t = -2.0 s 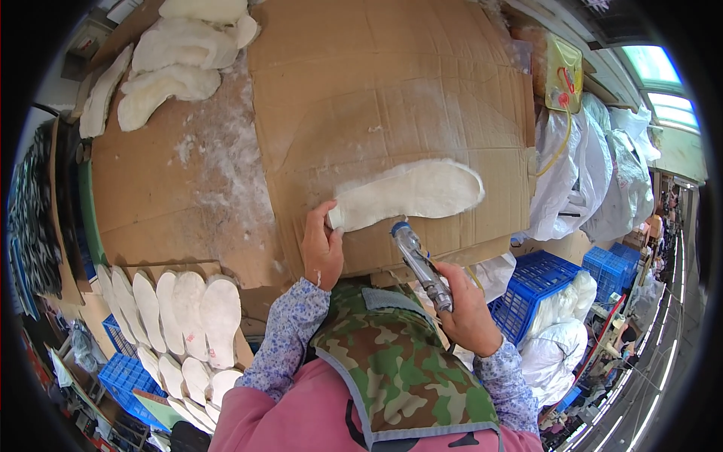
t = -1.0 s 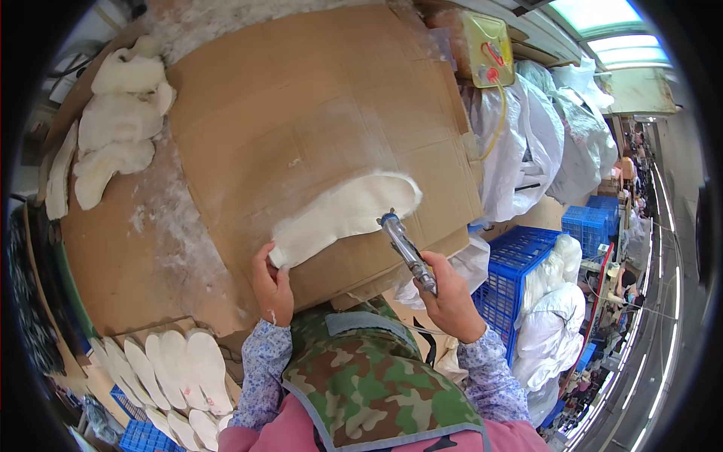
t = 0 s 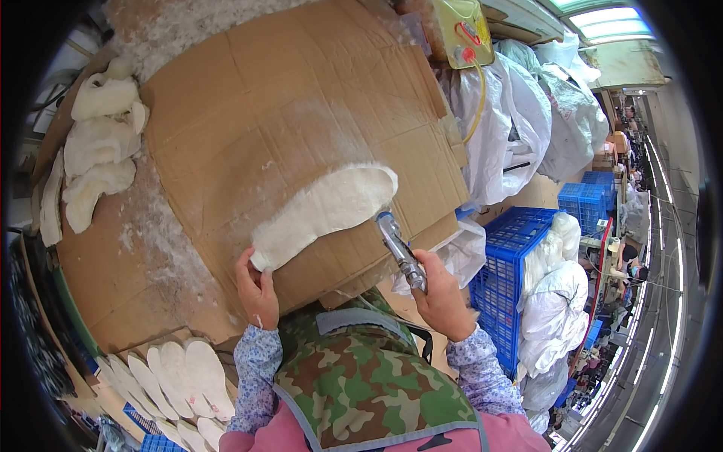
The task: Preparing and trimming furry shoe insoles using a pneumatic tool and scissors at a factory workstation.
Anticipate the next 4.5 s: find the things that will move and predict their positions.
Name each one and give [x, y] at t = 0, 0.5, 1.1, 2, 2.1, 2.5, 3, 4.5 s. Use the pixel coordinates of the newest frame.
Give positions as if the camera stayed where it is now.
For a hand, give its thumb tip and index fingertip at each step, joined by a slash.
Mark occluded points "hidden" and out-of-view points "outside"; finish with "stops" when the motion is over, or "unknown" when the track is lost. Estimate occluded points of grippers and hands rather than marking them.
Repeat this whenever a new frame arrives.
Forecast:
white furry insole: [324, 209] [324, 207] [309, 205] [267, 272] [271, 297] [286, 357] [279, 372] [345, 373]
metal pneumatic spray gun: [401, 250] [403, 252] [439, 136] [423, 156] [423, 156] [423, 156] [423, 156] hidden
cardboard sheet with rows of insoles: [167, 405] [167, 405] [167, 405] [167, 405] [167, 405] [167, 405] [167, 405] [221, 437]
left hand: [265, 272]/[250, 250] [266, 272]/[251, 251] [266, 277]/[245, 247] outside outside outside outside [300, 427]/[291, 427]
right hand: [413, 281]/[415, 255] [422, 284]/[418, 254] [440, 166]/[451, 134] [295, 299]/[282, 298] [283, 327]/[271, 323] [281, 404]/[274, 396] [283, 414]/[279, 409] [240, 368]/[232, 364]

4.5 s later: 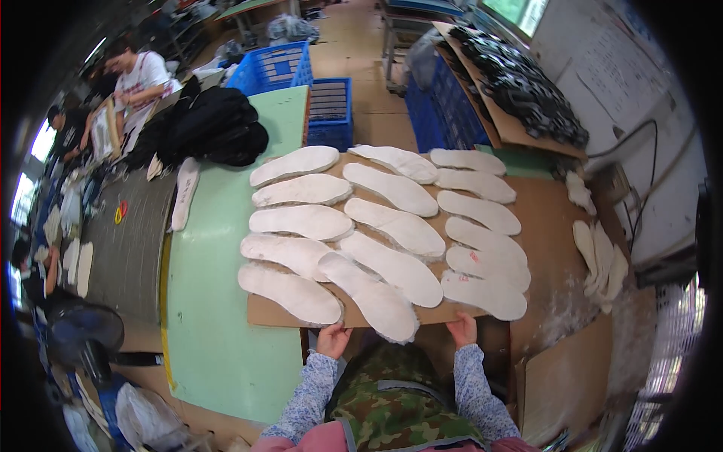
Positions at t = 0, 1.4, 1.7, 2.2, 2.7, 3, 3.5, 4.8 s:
cardboard sheet with rows of insoles: [390, 232] [270, 336] [264, 340] [268, 332] [263, 329] [260, 325] [256, 334] [259, 321]
left hand: [338, 323]/[337, 310] [347, 430]/[331, 423] [342, 429]/[327, 421] [338, 412]/[328, 407] [335, 404]/[334, 400] [350, 402]/[347, 398] [376, 444]/[382, 440] outside
right hand: [457, 312]/[454, 302] [396, 317]/[384, 315] [374, 322]/[368, 322] [355, 303]/[351, 304] [344, 289]/[340, 284] [334, 286]/[335, 277] [260, 330]/[273, 329] [168, 343]/[171, 337]

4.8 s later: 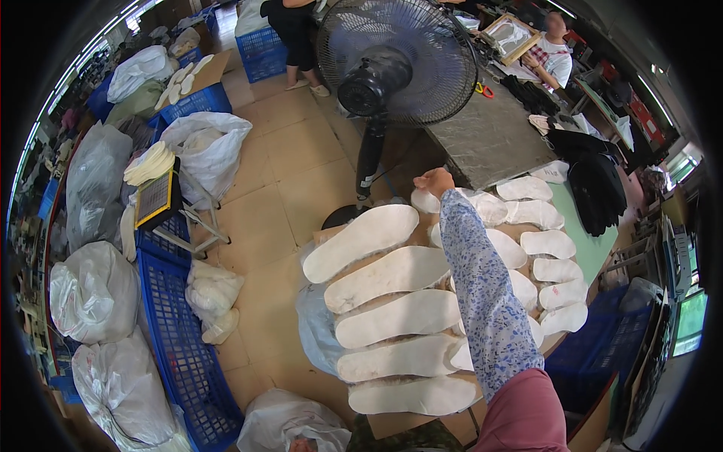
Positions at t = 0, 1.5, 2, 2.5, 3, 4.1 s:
cardboard sheet with rows of insoles: [458, 282] [495, 288] [495, 288] [495, 288] [495, 288] hidden
left hand: [317, 448]/[308, 438] outside/[395, 405] outside/[547, 432] outside outside outside
right hand: [410, 180]/[415, 183] [485, 443]/[479, 440] [566, 451]/outside unknown

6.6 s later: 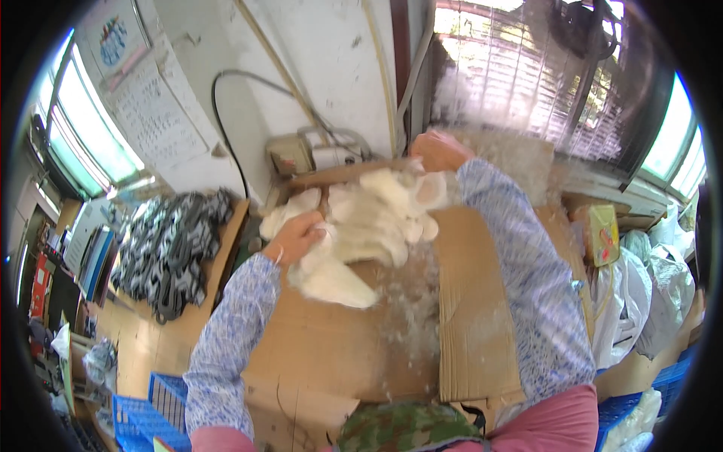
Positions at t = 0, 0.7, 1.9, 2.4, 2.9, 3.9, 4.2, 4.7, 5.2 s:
bunch of white furry insoles: [328, 275] [255, 248] [300, 151] [314, 206] [279, 231] [280, 262] [335, 270] [387, 251] [399, 268]
white furry insole: hidden hidden hidden hidden hidden [392, 185] [384, 210] [409, 208] [403, 221]
left hand: [313, 223]/[317, 216] [263, 238]/[270, 234] [280, 191]/[287, 170] [321, 174]/[326, 140] [276, 189]/[298, 171] [243, 252]/[251, 228] [312, 237]/[328, 211] [358, 226]/[373, 197] [371, 254]/[383, 223]
right hand: [414, 161]/[416, 154] [376, 244]/[385, 224] [403, 162]/[393, 164] [355, 163]/[368, 155] [367, 159]/[357, 170] [406, 167]/[409, 162] [384, 177]/[385, 168] [401, 220]/[397, 209] [398, 232]/[388, 211]

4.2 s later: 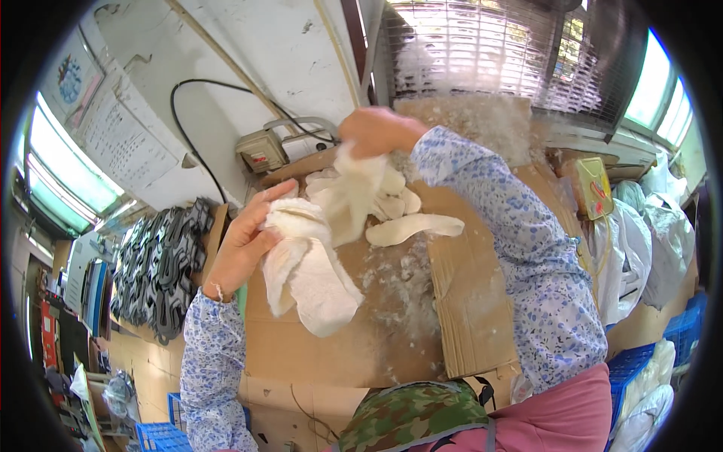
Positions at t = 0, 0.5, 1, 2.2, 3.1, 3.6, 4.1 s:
bunch of white furry insoles: [307, 262] [354, 235] [371, 252] [278, 277] [235, 262] [222, 285] [285, 282]
white furry insole: [356, 190] [377, 183] [370, 198] hidden hidden hidden hidden
white furry insole: [415, 227] [415, 227] hidden [359, 129] hidden hidden hidden
white furry insole: hidden hidden hidden hidden [357, 171] [356, 155] [405, 133]
left hand: [278, 231]/[292, 200] [319, 211]/[333, 178] [339, 240]/[349, 205] [256, 257]/[258, 239] [241, 243]/[245, 225] [177, 285]/[176, 266] [240, 269]/[240, 257]
right hand: [351, 155]/[351, 145] [369, 198]/[364, 186] [365, 212]/[351, 191] [405, 119]/[402, 115] [358, 160]/[354, 154] [375, 149]/[373, 146] [420, 108]/[420, 107]

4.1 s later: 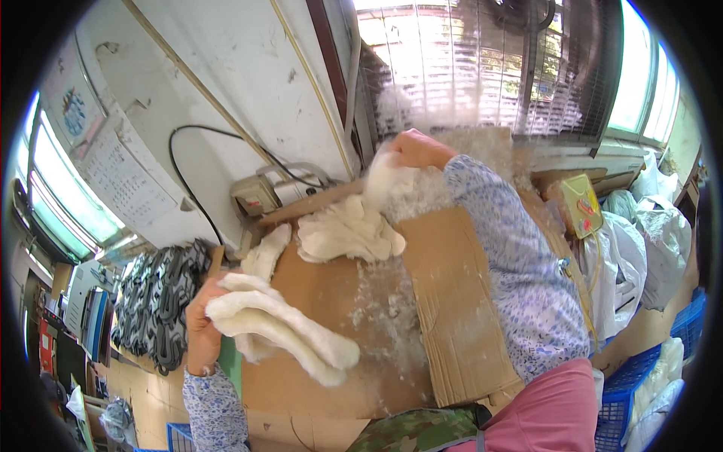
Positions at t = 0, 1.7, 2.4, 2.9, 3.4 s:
bunch of white furry insoles: [277, 322] [233, 347] [309, 324] [274, 347] [238, 345]
white furry insole: hidden [398, 210] [335, 248] [310, 298] hidden
left hand: [237, 310]/[237, 301] [173, 340]/[174, 332] [279, 303]/[268, 242] [250, 338]/[239, 285] [214, 340]/[212, 324]
right hand: [399, 155]/[400, 154] [369, 179]/[363, 171] [330, 250]/[296, 217] [274, 285]/[260, 273] [346, 253]/[342, 239]

